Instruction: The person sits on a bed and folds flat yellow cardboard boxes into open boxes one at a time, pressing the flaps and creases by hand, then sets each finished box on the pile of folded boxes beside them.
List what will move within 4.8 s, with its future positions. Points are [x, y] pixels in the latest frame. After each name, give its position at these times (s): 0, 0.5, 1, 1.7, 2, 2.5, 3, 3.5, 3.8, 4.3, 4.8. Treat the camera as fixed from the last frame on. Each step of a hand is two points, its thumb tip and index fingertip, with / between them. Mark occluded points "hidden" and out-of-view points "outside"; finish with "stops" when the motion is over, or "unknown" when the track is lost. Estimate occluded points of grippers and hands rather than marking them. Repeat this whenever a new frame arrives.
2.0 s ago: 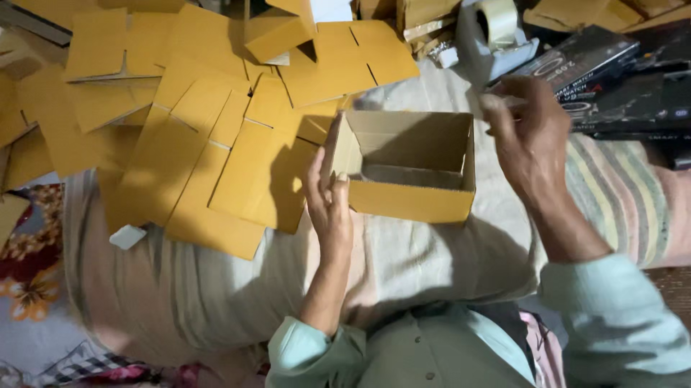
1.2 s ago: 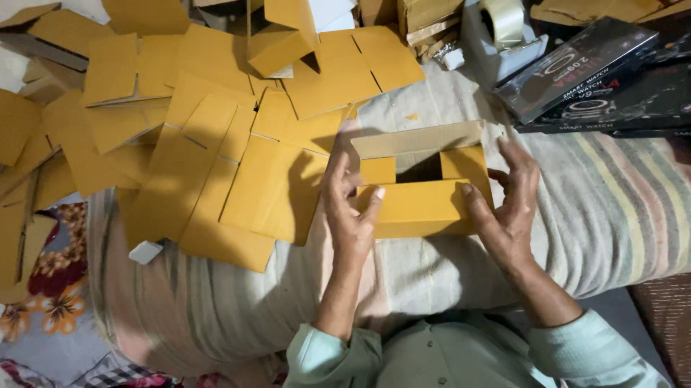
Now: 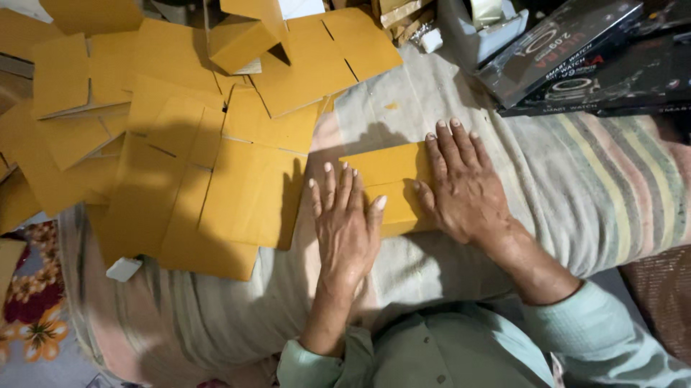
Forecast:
yellow cardboard box: [402, 190] [413, 193] [398, 203] [409, 199] [420, 190] [410, 192] [399, 202] [401, 202] [413, 214] [411, 220] [418, 195]
left hand: [382, 201]/[356, 172] [405, 158]/[386, 157] [374, 166]/[363, 174] [377, 167]/[366, 169] [413, 159]/[406, 164] [372, 168]/[366, 163] [371, 169]/[364, 172] [370, 179]/[370, 161] [387, 282]/[371, 194] [346, 204]/[359, 184] [291, 179]/[323, 167]
right hand: [421, 183]/[435, 135] [423, 187]/[430, 139] [395, 172]/[409, 166] [438, 168]/[440, 166] [449, 170]/[451, 157] [454, 164]/[458, 157] [415, 162]/[430, 154] [417, 182]/[419, 141] [451, 248]/[437, 181] [474, 253]/[445, 158] [444, 151]/[450, 148]

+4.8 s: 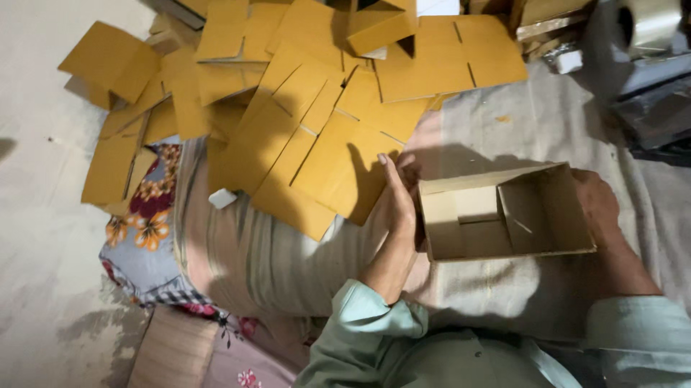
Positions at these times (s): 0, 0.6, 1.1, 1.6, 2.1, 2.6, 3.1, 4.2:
left hand: [384, 161]/[413, 159] [459, 161]/[466, 148] [453, 195]/[446, 166] [416, 186]/[431, 167] [397, 220]/[422, 183] [430, 191]/[442, 184] [427, 194]/[437, 175] [538, 175]/[524, 158]
right hand: [550, 174]/[556, 174] [592, 190]/[577, 170] [542, 209]/[557, 181] [588, 202]/[560, 192] [563, 201]/[553, 187] [553, 178]/[542, 165] [451, 207]/[474, 169] [541, 177]/[560, 151]

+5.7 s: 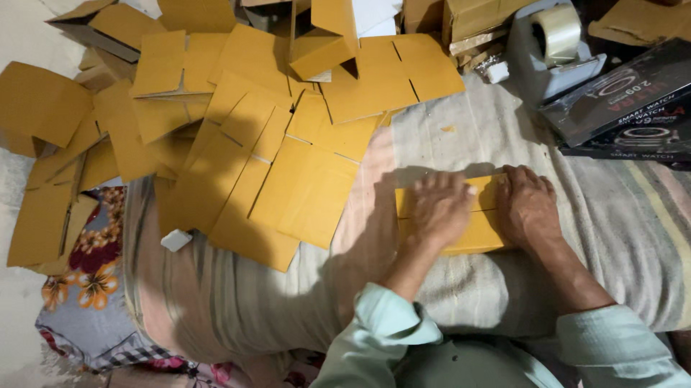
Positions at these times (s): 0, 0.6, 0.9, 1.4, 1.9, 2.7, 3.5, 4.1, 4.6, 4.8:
left hand: [474, 187]/[461, 181] [419, 193]/[416, 189] [422, 193]/[417, 193] [421, 192]/[416, 192] [458, 266]/[436, 201] [444, 198]/[417, 180] [436, 202]/[422, 195] [427, 202]/[418, 193] [434, 207]/[416, 192] [429, 202]/[416, 190]
right hand: [502, 180]/[506, 166] [425, 190]/[439, 192] [462, 186]/[476, 183] [477, 187]/[490, 180] [438, 257]/[448, 198] [471, 201]/[489, 172] [468, 204]/[499, 180] [468, 203]/[494, 182] [471, 201]/[492, 184] [462, 209]/[494, 183]

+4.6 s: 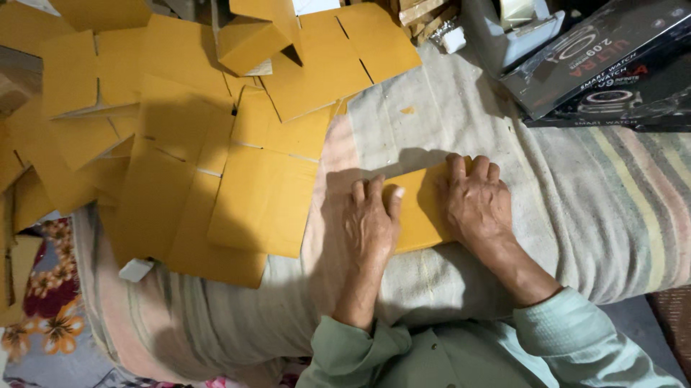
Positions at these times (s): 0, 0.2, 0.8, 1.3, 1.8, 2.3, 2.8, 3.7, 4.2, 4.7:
yellow cardboard box: [423, 207] [421, 207] [421, 204] [421, 202] [421, 202] [419, 201] [417, 192] [431, 189] [420, 194] [417, 192]
left hand: [398, 193]/[379, 178] [393, 188]/[379, 176] [396, 188]/[380, 178] [393, 185]/[381, 173] [398, 183]/[381, 173] [403, 211]/[339, 175] [397, 241]/[384, 203] [384, 178]/[381, 162] [409, 155]/[392, 157] [423, 157]/[412, 160]
right hand: [435, 182]/[455, 161] [427, 191]/[456, 160] [426, 186]/[455, 156] [429, 183]/[456, 155] [437, 178]/[457, 156] [441, 181]/[467, 159] [464, 244]/[454, 197] [346, 175]/[349, 161] [433, 155]/[444, 146] [427, 162]/[441, 151]

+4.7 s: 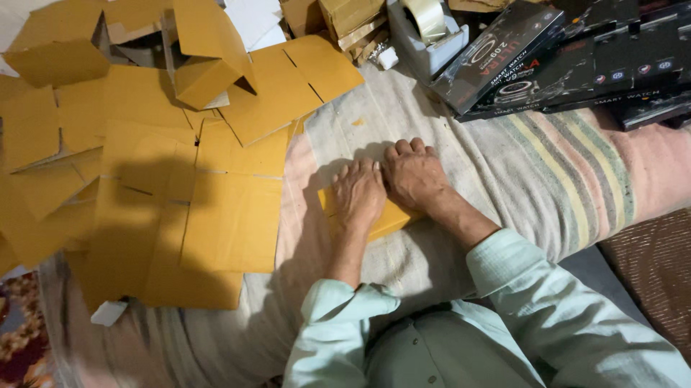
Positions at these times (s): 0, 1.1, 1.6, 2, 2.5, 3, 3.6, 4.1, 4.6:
yellow cardboard box: [378, 198] [378, 199] [371, 202] [375, 200] [378, 198] [372, 202] [375, 209] [381, 223] [381, 222]
left hand: [377, 166]/[369, 171] [372, 248]/[347, 186] [376, 246]/[334, 193] [377, 243]/[340, 187] [362, 177]/[350, 175] [351, 178]/[341, 182] [365, 187]/[335, 183] [360, 209]/[340, 200] [354, 205]/[337, 196]
right hand: [382, 170]/[393, 159] [368, 235]/[362, 170] [400, 237]/[379, 164] [406, 231]/[386, 160] [374, 177]/[382, 161] [373, 185]/[381, 156] [377, 196]/[388, 157] [393, 207]/[391, 173] [381, 210]/[396, 169]

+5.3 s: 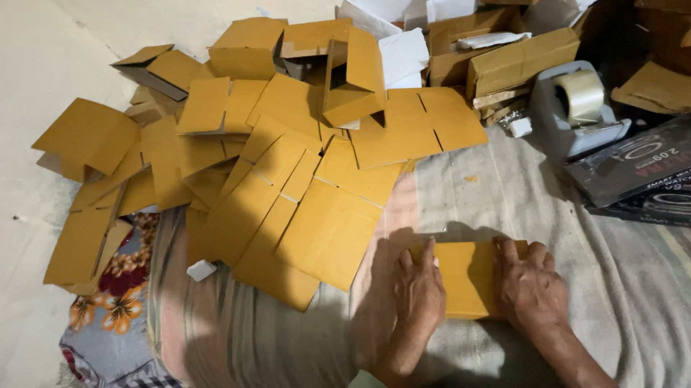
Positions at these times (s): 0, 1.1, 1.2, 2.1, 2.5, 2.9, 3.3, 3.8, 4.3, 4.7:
yellow cardboard box: [470, 279] [466, 278] [470, 280] [296, 349] hidden hidden hidden hidden hidden hidden
flat yellow cardboard box blank: [418, 126] [418, 126] [418, 126] [418, 126] [418, 126] [416, 128] [459, 202] [472, 302] [492, 266] [479, 254]
left hand: [441, 262]/[428, 239] [440, 260]/[405, 239] [433, 267]/[406, 246] [420, 264]/[421, 255] [405, 222]/[410, 217] [421, 122]/[441, 139] [428, 220]/[445, 231] [411, 310]/[428, 346] [375, 258]/[385, 232] [385, 250]/[377, 213]
right hand: [497, 264]/[501, 238] [493, 268]/[527, 235] [499, 281]/[537, 241] [386, 310]/[378, 287] [458, 295]/[452, 275] [486, 299]/[491, 283] [508, 298]/[524, 286] [561, 338]/[575, 316] [591, 291]/[591, 252] [592, 283]/[571, 228]

